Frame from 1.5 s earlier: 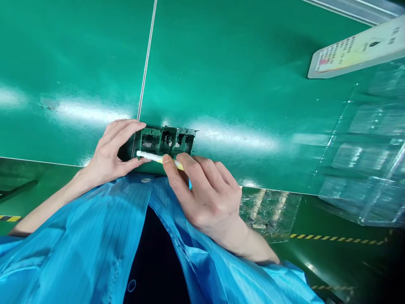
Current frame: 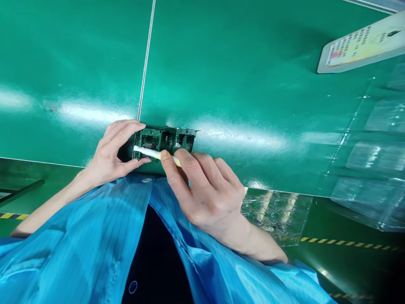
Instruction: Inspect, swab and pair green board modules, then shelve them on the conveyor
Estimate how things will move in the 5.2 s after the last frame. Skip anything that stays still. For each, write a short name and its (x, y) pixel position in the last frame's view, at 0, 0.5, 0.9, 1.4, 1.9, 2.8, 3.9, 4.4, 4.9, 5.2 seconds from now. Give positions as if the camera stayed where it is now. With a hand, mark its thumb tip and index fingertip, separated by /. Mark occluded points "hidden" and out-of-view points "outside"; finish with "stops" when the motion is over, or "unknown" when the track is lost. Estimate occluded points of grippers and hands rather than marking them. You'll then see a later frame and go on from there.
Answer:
white and yellow swab stick: (162, 156) (166, 157) (175, 154) (252, 133) stops
green board module: (149, 143) (149, 143) (149, 143) (148, 144) (152, 148) (154, 157) (153, 158) (139, 137) (119, 104) (138, 94)
green board module: (181, 140) (181, 140) (181, 140) (181, 140) (179, 149) (198, 171) (198, 171) (232, 172) (293, 143) (243, 105)
left hand: (149, 156)/(146, 127) (149, 154)/(147, 126) (150, 156)/(149, 125) (150, 158)/(146, 126) (152, 167)/(154, 123) (162, 182)/(161, 128) (159, 181)/(158, 137) unknown
right hand: (172, 163)/(165, 153) (173, 164)/(167, 155) (189, 165)/(174, 153) (191, 164)/(230, 119) (171, 166)/(182, 130) (180, 188)/(202, 150) (176, 188)/(196, 146) (212, 201)/(214, 234) (267, 184)/(346, 116) (328, 99)/(229, 87)

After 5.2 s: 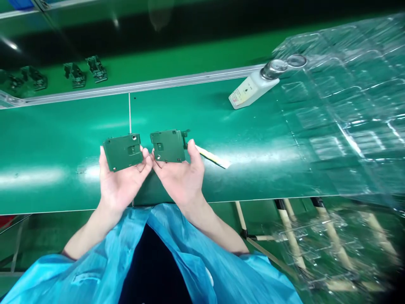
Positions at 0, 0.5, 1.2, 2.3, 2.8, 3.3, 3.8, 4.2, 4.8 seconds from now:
green board module: (123, 152) (124, 170) (140, 177) (126, 190) outside (338, 144) stops
green board module: (169, 146) (180, 158) (174, 171) (143, 191) outside (403, 182) (370, 175) (338, 168) (278, 155)
green board module: (75, 74) (75, 74) (75, 74) (75, 74) (75, 74) (75, 74) (75, 74) (82, 75) (113, 137)
green board module: (96, 68) (96, 68) (96, 68) (96, 68) (96, 68) (96, 68) (96, 68) (88, 70) (113, 132)
left hand: (99, 141)/(133, 146) (128, 190)/(112, 155) (144, 201)/(128, 164) (135, 197)/(135, 173) unknown
right hand: (197, 136)/(162, 140) (183, 178)/(195, 148) (177, 188)/(188, 159) (131, 205)/(133, 180) outside outside (142, 96)/(135, 76) (102, 80)/(104, 70) (149, 144)/(150, 125)

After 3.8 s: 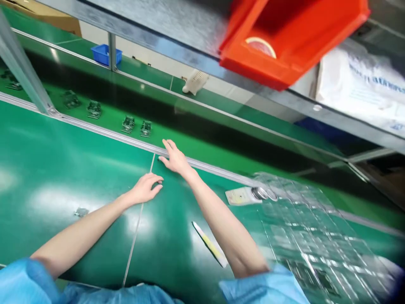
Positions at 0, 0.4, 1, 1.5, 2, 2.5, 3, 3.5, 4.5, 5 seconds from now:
green board module: (128, 124) (123, 121) (142, 200) (141, 227) (138, 233) (134, 238) (153, 247) (142, 242) (126, 235) (125, 244)
green board module: (146, 128) (133, 122) (152, 203) (170, 242) (160, 239) (158, 244) (166, 258) (176, 276) (160, 250) (157, 262)
left hand: (164, 186)/(163, 181) (171, 180)/(169, 177) (153, 162)/(152, 163) (130, 226)/(135, 198) (138, 228)/(136, 216) (137, 228)/(133, 223) (150, 249)/(158, 223) (168, 262)/(175, 252) (112, 252)/(123, 208) (128, 270)/(133, 223)
right hand: (159, 156)/(160, 140) (131, 126)/(136, 120) (156, 209)/(162, 190) (144, 253)/(168, 221) (139, 247)/(153, 221) (138, 250)/(150, 224) (145, 268)/(159, 236) (152, 278)/(164, 243) (140, 259)/(153, 230) (145, 273)/(156, 238)

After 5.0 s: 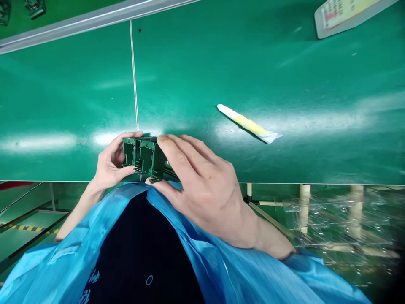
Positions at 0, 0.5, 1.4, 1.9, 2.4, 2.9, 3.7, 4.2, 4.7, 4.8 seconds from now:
green board module: (132, 153) (133, 157) (156, 171) (147, 168) (139, 167) (139, 167) (139, 164) (143, 163) (119, 132) (115, 127)
green board module: (152, 159) (153, 165) (179, 167) (175, 170) (175, 172) (170, 170) (169, 169) (173, 165) (190, 146) (200, 146)
left hand: (142, 171)/(136, 133) (144, 173)/(135, 135) (159, 194)/(159, 139) unknown
right hand: (152, 170)/(153, 137) (154, 176)/(151, 148) (176, 193)/(184, 145) (164, 187)/(182, 149) (164, 189)/(180, 150) (160, 183)/(171, 148) (159, 188)/(168, 154) (162, 180)/(168, 147) (204, 172)/(197, 184) (210, 184)/(205, 189)

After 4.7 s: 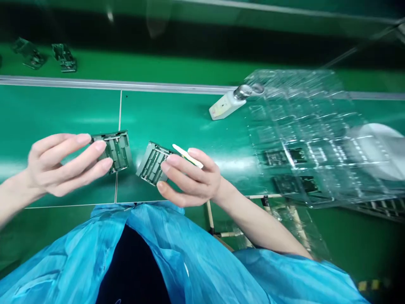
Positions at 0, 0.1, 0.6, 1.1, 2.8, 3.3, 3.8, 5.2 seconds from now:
green board module: (111, 152) (110, 149) (107, 141) (109, 142) hidden (362, 154) hidden hidden
green board module: (155, 164) (160, 163) (161, 139) (153, 143) hidden (366, 171) hidden hidden
green board module: (29, 53) (29, 53) (29, 53) (29, 53) hidden hidden hidden (58, 58)
green board module: (64, 57) (64, 57) (64, 57) (64, 57) hidden hidden hidden (77, 66)
left hand: (102, 151)/(105, 158) (100, 160)/(103, 172) (87, 128)/(120, 134) (93, 140)/(114, 135) unknown
right hand: (162, 179)/(159, 187) (165, 184)/(162, 188) (177, 127)/(161, 134) (159, 146)/(156, 137) unknown

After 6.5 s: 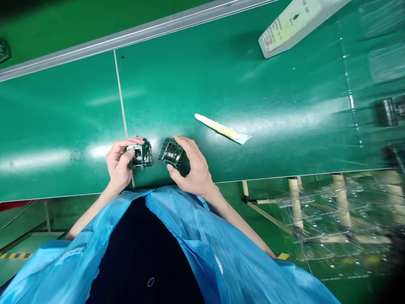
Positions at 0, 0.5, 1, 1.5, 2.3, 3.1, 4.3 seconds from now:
green board module: (139, 154) (143, 157) (140, 158) (141, 159) hidden (142, 163) (131, 172)
green board module: (171, 153) (170, 151) (170, 151) (170, 151) (164, 159) (172, 149) (146, 178)
left hand: (135, 148)/(137, 146) (143, 155)/(141, 146) (145, 153)/(144, 149) (145, 154)/(145, 149) (162, 158)/(168, 137) (130, 159)/(122, 134) (137, 190)/(136, 155)
right hand: (171, 164)/(171, 136) (206, 150)/(227, 121) (139, 171)/(141, 144) (142, 171)/(141, 148) (157, 180)/(168, 147) (168, 170)/(177, 136) (148, 188)/(143, 162)

